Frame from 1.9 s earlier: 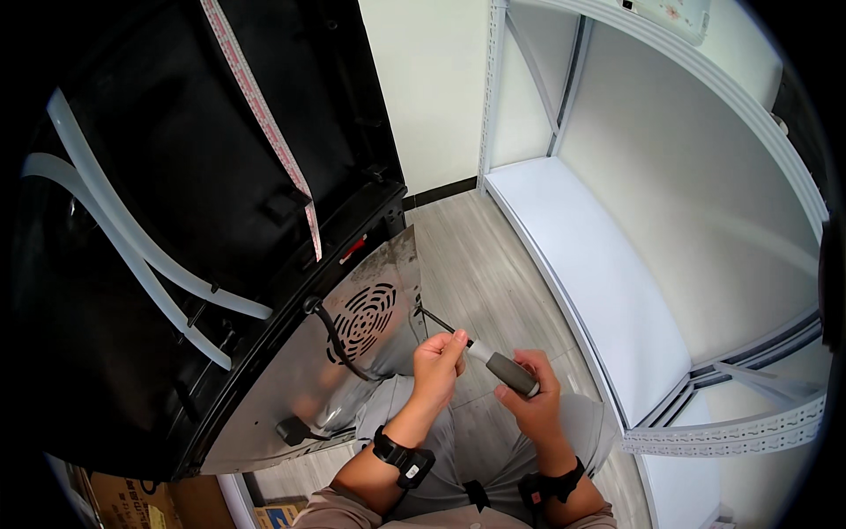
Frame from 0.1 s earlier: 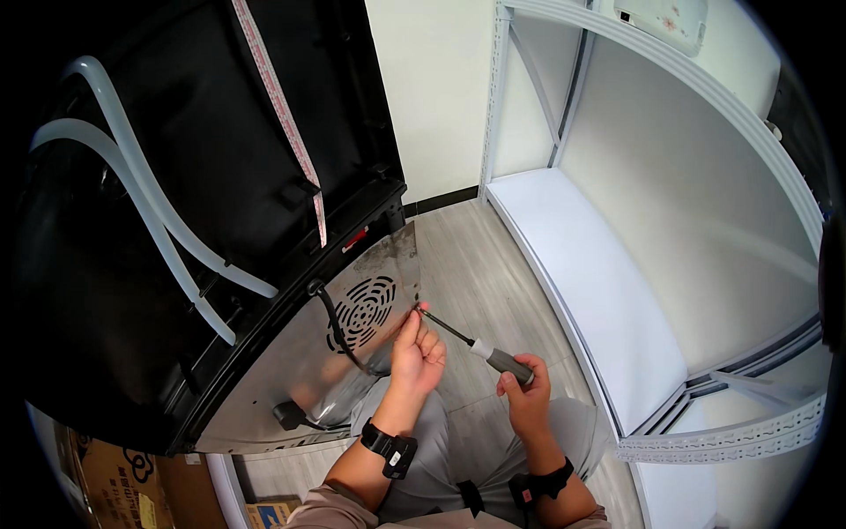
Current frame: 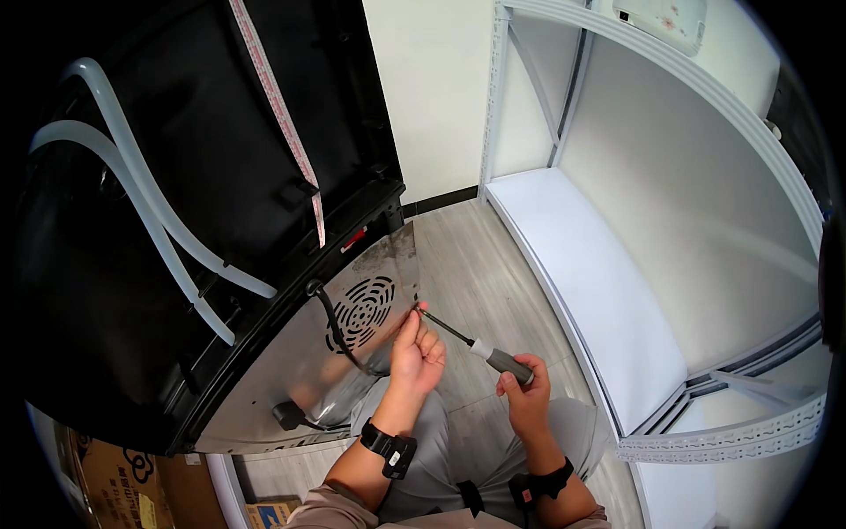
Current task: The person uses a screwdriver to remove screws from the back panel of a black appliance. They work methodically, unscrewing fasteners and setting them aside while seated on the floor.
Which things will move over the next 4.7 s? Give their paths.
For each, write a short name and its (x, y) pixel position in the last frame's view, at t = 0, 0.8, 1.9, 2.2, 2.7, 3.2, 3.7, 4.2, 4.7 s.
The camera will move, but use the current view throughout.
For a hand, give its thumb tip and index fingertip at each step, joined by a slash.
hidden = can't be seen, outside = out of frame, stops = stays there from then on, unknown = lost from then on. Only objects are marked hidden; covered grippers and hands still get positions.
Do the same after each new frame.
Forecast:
gray-handled screwdriver: (488, 352) (492, 361) (479, 361) (476, 365) (468, 369) stops
left hand: (412, 313)/(423, 308) (410, 321)/(417, 325) (428, 340)/(441, 344) (443, 343)/(448, 343) (443, 345)/(453, 354) (444, 343)/(453, 352) (442, 343)/(451, 351) (457, 345)/(460, 362) (459, 350)/(467, 363)
right hand: (505, 374)/(516, 359) (515, 377)/(523, 364) (510, 365)/(505, 368) (504, 370)/(495, 373) (496, 376)/(481, 381) (497, 375)/(482, 381) (493, 376)/(480, 381) (480, 390)/(495, 368) (491, 383)/(483, 381)

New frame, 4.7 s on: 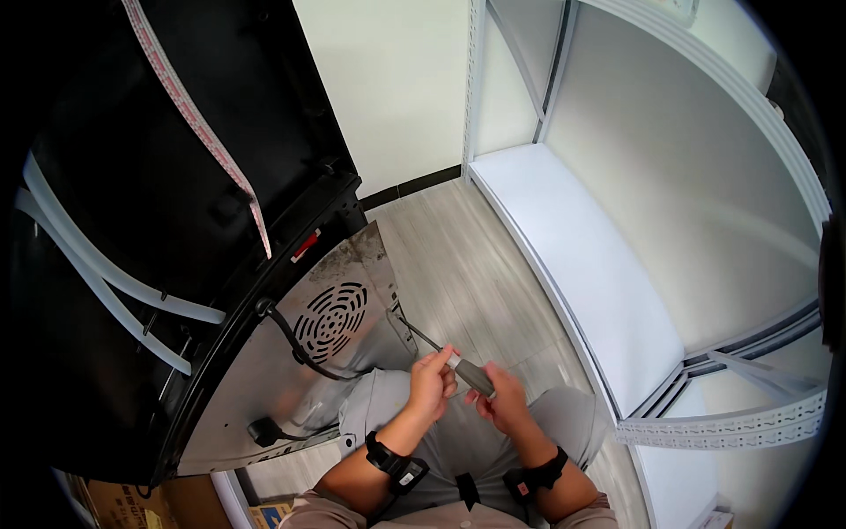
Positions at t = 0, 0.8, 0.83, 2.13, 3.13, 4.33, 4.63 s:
left hand: (445, 344)/(455, 357) (447, 342)/(447, 363) (447, 342)/(447, 362) (445, 342)/(445, 361) (438, 345)/(448, 351) (393, 324)/(401, 327) (397, 319)/(401, 325)

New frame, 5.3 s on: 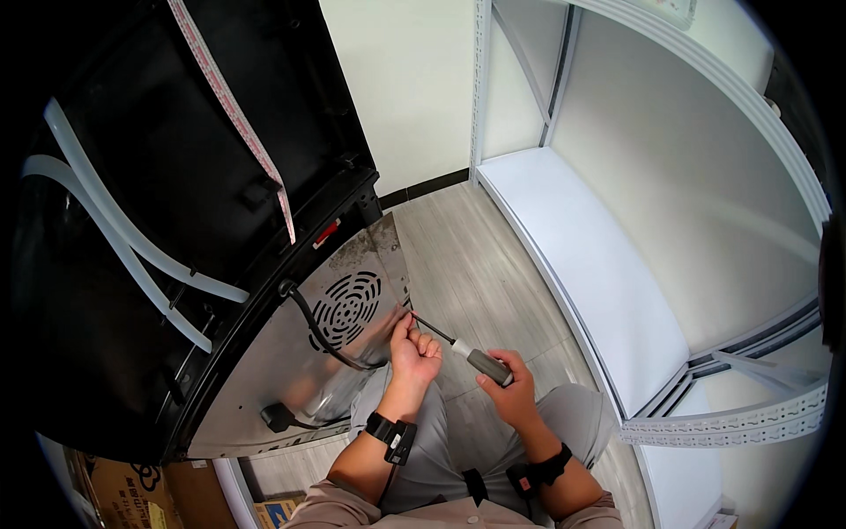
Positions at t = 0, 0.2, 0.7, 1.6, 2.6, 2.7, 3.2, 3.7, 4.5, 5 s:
gray-handled screwdriver: (467, 352) (467, 353) (464, 354) (461, 361) (463, 361) (462, 361) (473, 364) (490, 360) (473, 362) (459, 368)
left hand: (409, 315)/(412, 319) (410, 315)/(414, 318) (408, 315)/(414, 317) (409, 318)/(418, 316) (410, 318)/(421, 315) (411, 318)/(421, 315) (412, 321)/(421, 316) (418, 334)/(422, 337) (442, 347)/(450, 356) (422, 343)/(439, 340)
right hand: (481, 377)/(490, 353) (486, 371)/(494, 351) (482, 375)/(486, 360) (479, 381)/(472, 368) (483, 373)/(475, 365) (481, 376)/(475, 365) (492, 379)/(487, 364) (507, 376)/(503, 364) (488, 375)/(487, 362) (475, 381)/(472, 373)

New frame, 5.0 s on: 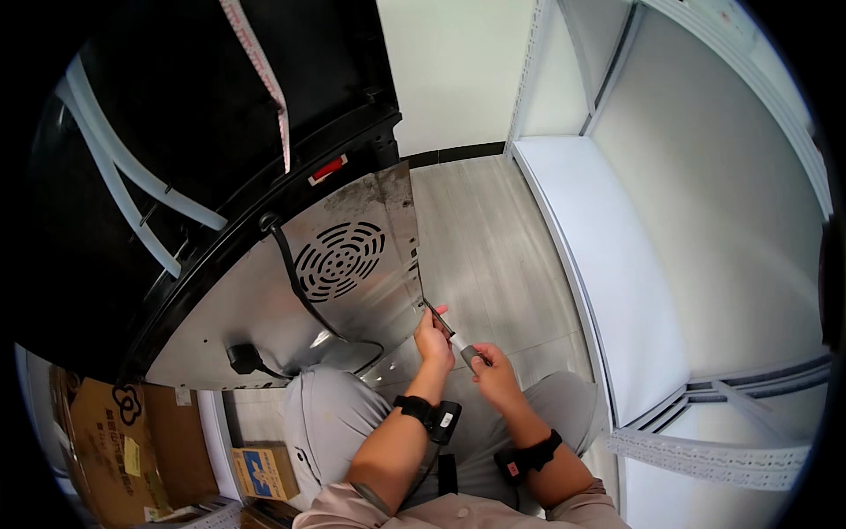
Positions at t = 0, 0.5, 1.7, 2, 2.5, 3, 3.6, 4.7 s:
right hand: (473, 359)/(471, 350) (469, 361)/(467, 352) (467, 354)/(459, 352) (465, 354)/(459, 351) (463, 352)/(466, 345) (466, 356)/(462, 365) (464, 353)/(468, 356) (463, 366)/(480, 354)

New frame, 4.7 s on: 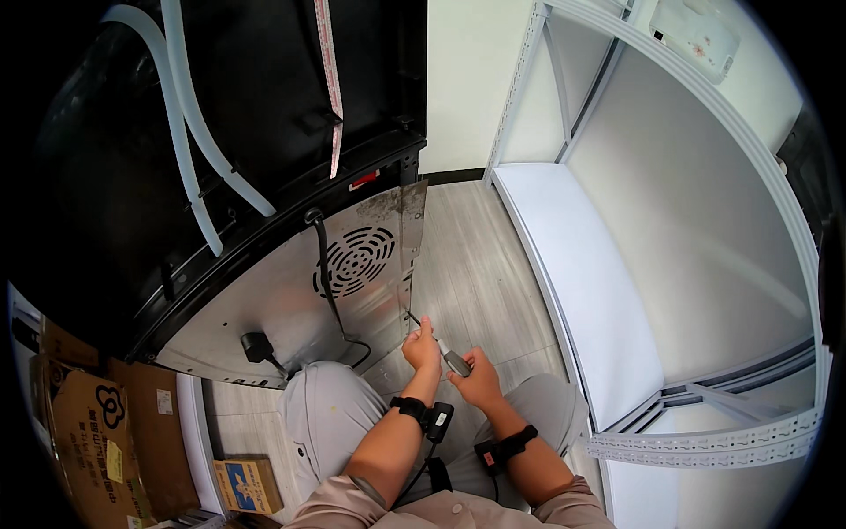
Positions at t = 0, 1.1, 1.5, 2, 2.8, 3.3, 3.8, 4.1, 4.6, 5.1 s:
right hand: (448, 374)/(464, 362) (445, 374)/(460, 364) (456, 364)/(447, 371) (445, 375)/(453, 365) (442, 374)/(453, 363) (450, 366)/(444, 372) (442, 371)/(450, 361) (449, 363)/(440, 372) (440, 372)/(451, 359) (447, 363)/(442, 370)

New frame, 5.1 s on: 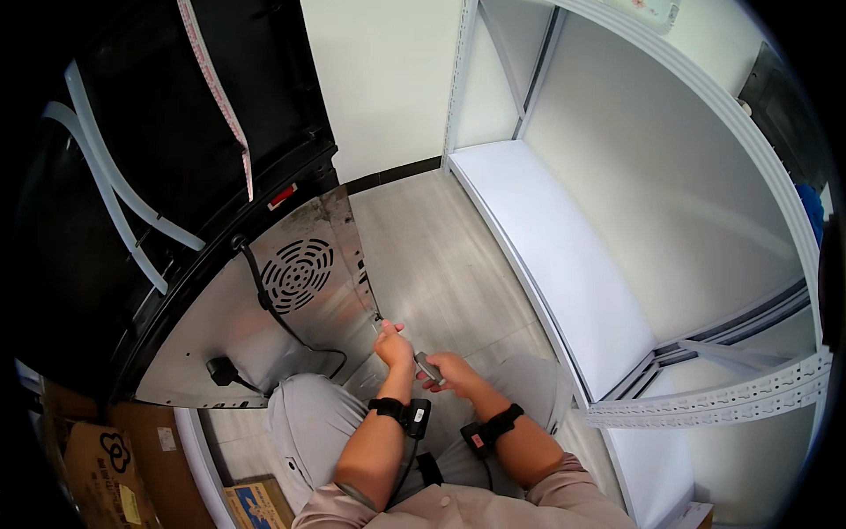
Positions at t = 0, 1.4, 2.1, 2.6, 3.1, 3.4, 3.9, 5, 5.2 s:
gray-handled screwdriver: (415, 353) (419, 345) (430, 361) (419, 351) (413, 360) stops
left hand: (384, 320)/(403, 330) (378, 310)/(380, 312) (379, 327)/(385, 329) (384, 338)/(389, 339) (384, 344)/(395, 347) (384, 337)/(395, 340) (383, 334)/(395, 336) (394, 333)/(399, 343) (394, 332)/(402, 341)
right hand: (424, 358)/(421, 365) (423, 360)/(427, 348) (433, 379)/(435, 371) (427, 365)/(429, 362) (420, 376)/(418, 368) (421, 377)/(419, 365) (420, 374)/(413, 363) (412, 375)/(423, 367) (416, 376)/(420, 372)

